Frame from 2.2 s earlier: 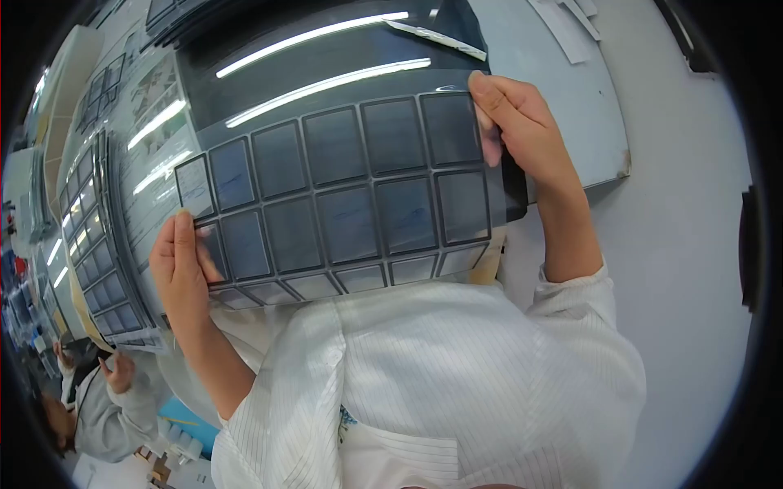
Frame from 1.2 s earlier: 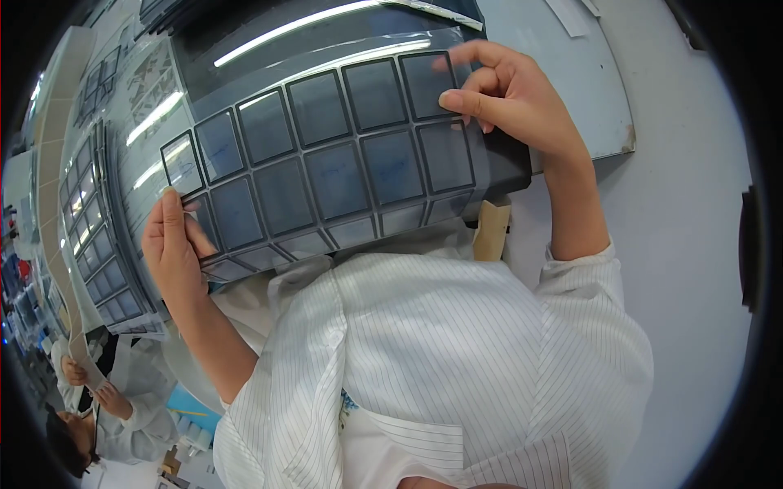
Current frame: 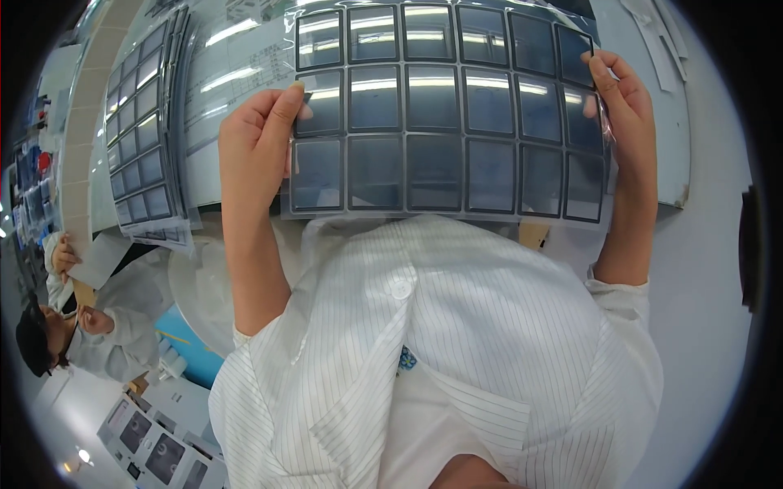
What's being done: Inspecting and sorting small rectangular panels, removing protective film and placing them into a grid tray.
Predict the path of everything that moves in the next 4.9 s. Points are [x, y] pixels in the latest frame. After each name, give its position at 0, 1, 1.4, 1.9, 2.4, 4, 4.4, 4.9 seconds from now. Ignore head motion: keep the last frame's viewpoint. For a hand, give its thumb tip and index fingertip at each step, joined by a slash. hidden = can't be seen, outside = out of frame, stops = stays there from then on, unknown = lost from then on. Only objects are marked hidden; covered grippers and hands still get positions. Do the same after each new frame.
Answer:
clear film sheet of black-framed panels: [455, 108] [452, 116] [433, 106] [443, 100] [448, 99] [437, 98] stops
left hand: [297, 88]/[305, 116] [281, 84]/[291, 113] [266, 88]/[265, 99] [510, 240]/[534, 182] [481, 242]/[502, 192] [515, 235]/[531, 182] [497, 281]/[481, 269] [293, 195]/[258, 156]
right hand: [595, 62]/[580, 59] [588, 57]/[586, 71] [572, 61]/[572, 71] [568, 62]/[570, 72] [572, 62]/[572, 72] [557, 61]/[559, 62] [567, 65]/[565, 61] [574, 56]/[576, 52]

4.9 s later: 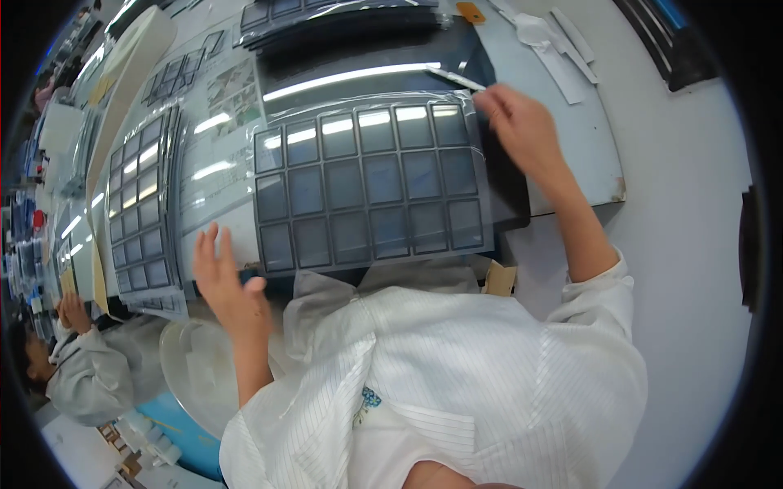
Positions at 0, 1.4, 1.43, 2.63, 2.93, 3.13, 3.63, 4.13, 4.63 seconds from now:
clear film sheet of black-framed panels: [365, 183] [331, 225] [330, 225] [338, 247] [320, 235] [318, 233] [329, 223] [324, 226] [320, 206]
white-handled craft knife: [462, 81] [334, 226] [324, 233] [274, 252] [307, 246] [328, 245] [417, 234] [500, 220] [354, 255]
film strip of black-framed panels: hidden hidden hidden hidden hidden hidden hidden [336, 283] [274, 337]
left hand: [269, 264]/[240, 235] [255, 284]/[239, 236] [256, 285]/[240, 236] [259, 284]/[249, 235] [259, 286]/[247, 233] [257, 285]/[246, 234] [257, 283]/[244, 234] [254, 283]/[243, 235] [266, 337]/[258, 275]
right hand: [478, 110]/[481, 106] [338, 236]/[320, 227] [328, 244]/[308, 236] [264, 263]/[259, 259] [294, 259]/[287, 255] [318, 255]/[309, 252] [403, 241]/[396, 237] [510, 213]/[506, 208] [326, 304]/[311, 271]

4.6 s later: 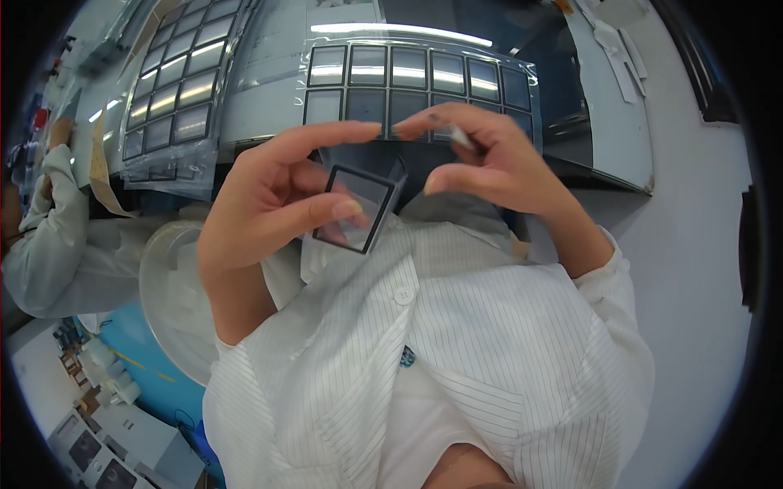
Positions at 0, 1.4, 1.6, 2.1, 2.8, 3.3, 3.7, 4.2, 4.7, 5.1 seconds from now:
white-handled craft knife: [462, 139] [482, 72] hidden hidden hidden outside outside hidden [447, 101] [507, 109]
film strip of black-framed panels: [357, 205] [397, 135] [413, 144] [418, 151] [411, 139] [440, 141] [377, 148] [365, 153] [360, 138] [360, 104]
single black-framed panel: hidden hidden hidden hidden [398, 81] outside hidden hidden hidden hidden
left hand: [350, 201]/[357, 125] [371, 150]/[353, 77] [388, 157]/[378, 81] [395, 163]/[394, 84] [386, 156]/[377, 76] [411, 153]/[395, 53] [335, 150]/[324, 78] [325, 153]/[320, 96] [312, 144]/[286, 63] [220, 99]/[212, 66]
right hand: [427, 180]/[415, 142] [477, 86]/[461, 70] [462, 121]/[438, 100] [444, 140]/[420, 118] [507, 104]/[494, 88] outside unknown

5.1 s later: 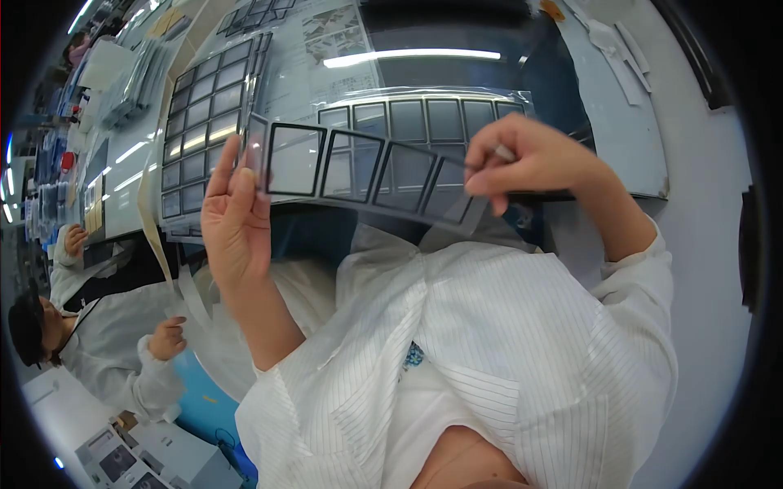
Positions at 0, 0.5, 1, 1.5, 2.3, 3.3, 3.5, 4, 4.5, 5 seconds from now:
clear film sheet of black-framed panels: [422, 128] [422, 128] [422, 128] [422, 128] [422, 128] [422, 128] [433, 143] [433, 143] [443, 180] [431, 185]
white-handled craft knife: [503, 153] [577, 108] [590, 120] [590, 116] [567, 16] [532, 84] [533, 90] [545, 102] [558, 125] [432, 163]
film strip of black-framed panels: [365, 171] [464, 143] [491, 142] [494, 139] [462, 12] hidden hidden hidden hidden hidden
left hand: [243, 177]/[231, 141] [353, 163]/[352, 178] [382, 147]/[380, 171] [394, 143]/[391, 165] [372, 15]/[369, 37] [309, 96]/[307, 87] [306, 111]/[304, 99] [300, 185]/[288, 200] [348, 198]/[320, 158] [351, 208]/[340, 158]
right hand: [474, 189]/[481, 185] [557, 110]/[564, 130] [572, 119]/[581, 141] [574, 116]/[584, 140] [544, 9]/[542, 19] [523, 97]/[530, 94] [525, 99]/[532, 95] [525, 111]/[519, 102] [538, 147]/[533, 138] [448, 168]/[428, 158]

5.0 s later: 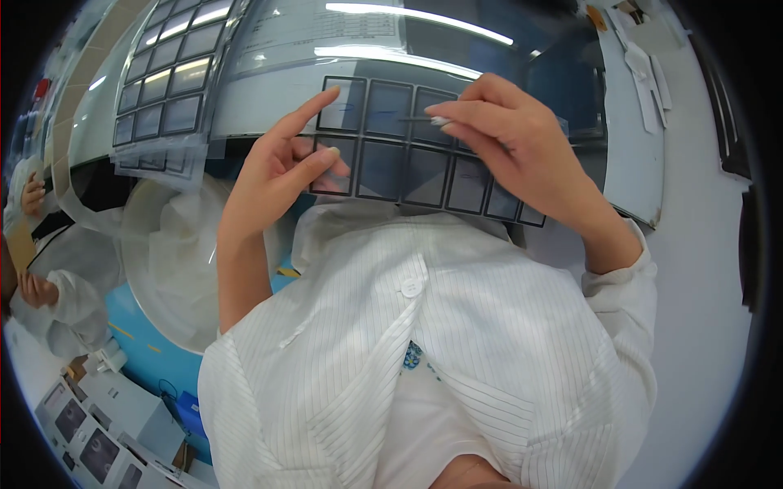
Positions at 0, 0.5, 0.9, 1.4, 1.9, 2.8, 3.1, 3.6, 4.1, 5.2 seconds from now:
clear film sheet of black-framed panels: [428, 147] [415, 176] [411, 185] [407, 157] [425, 146] [424, 146] [423, 146] [430, 138] [436, 130] [436, 130]
white-handled craft knife: [443, 121] [426, 128] [413, 134] [398, 141] [496, 159] [501, 165] [500, 167] [541, 165] [579, 164] [604, 126]
film strip of black-framed panels: hidden hidden hidden hidden hidden hidden hidden hidden [335, 179] [472, 118]
right hand: [459, 130]/[440, 114] [366, 142]/[345, 130] [356, 140]/[341, 131] [418, 145]/[403, 136] [509, 165]/[495, 153] [513, 169]/[504, 159] [517, 173]/[505, 163] [542, 191]/[536, 178] [573, 176]/[576, 165] [576, 128]/[570, 130]

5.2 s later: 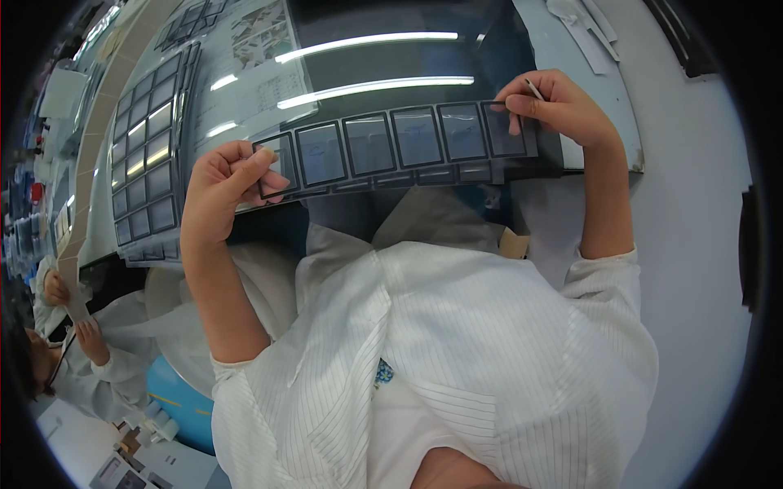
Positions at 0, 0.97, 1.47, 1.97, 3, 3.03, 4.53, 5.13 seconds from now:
clear film sheet of black-framed panels: [398, 180] [398, 180] [398, 180] [398, 180] [398, 180] [398, 180] [372, 129] [364, 163]
white-handled craft knife: [535, 90] outside [472, 34] [437, 87] [441, 110] [438, 113] [451, 89] [430, 122]
film strip of black-framed panels: [391, 142] outside hidden hidden hidden hidden hidden hidden
left hand: [264, 151]/[267, 158] outside [247, 86]/[253, 99] [261, 172]/[258, 172] [385, 225]/[374, 233] [380, 217]/[374, 227] [357, 149]/[349, 141] [369, 216]/[340, 160]
right hand: [504, 107]/[503, 109] outside [458, 45]/[460, 39] [430, 101]/[432, 94] [438, 123]/[441, 107] [438, 124]/[439, 108] [436, 118]/[449, 115] [435, 133]/[425, 126]

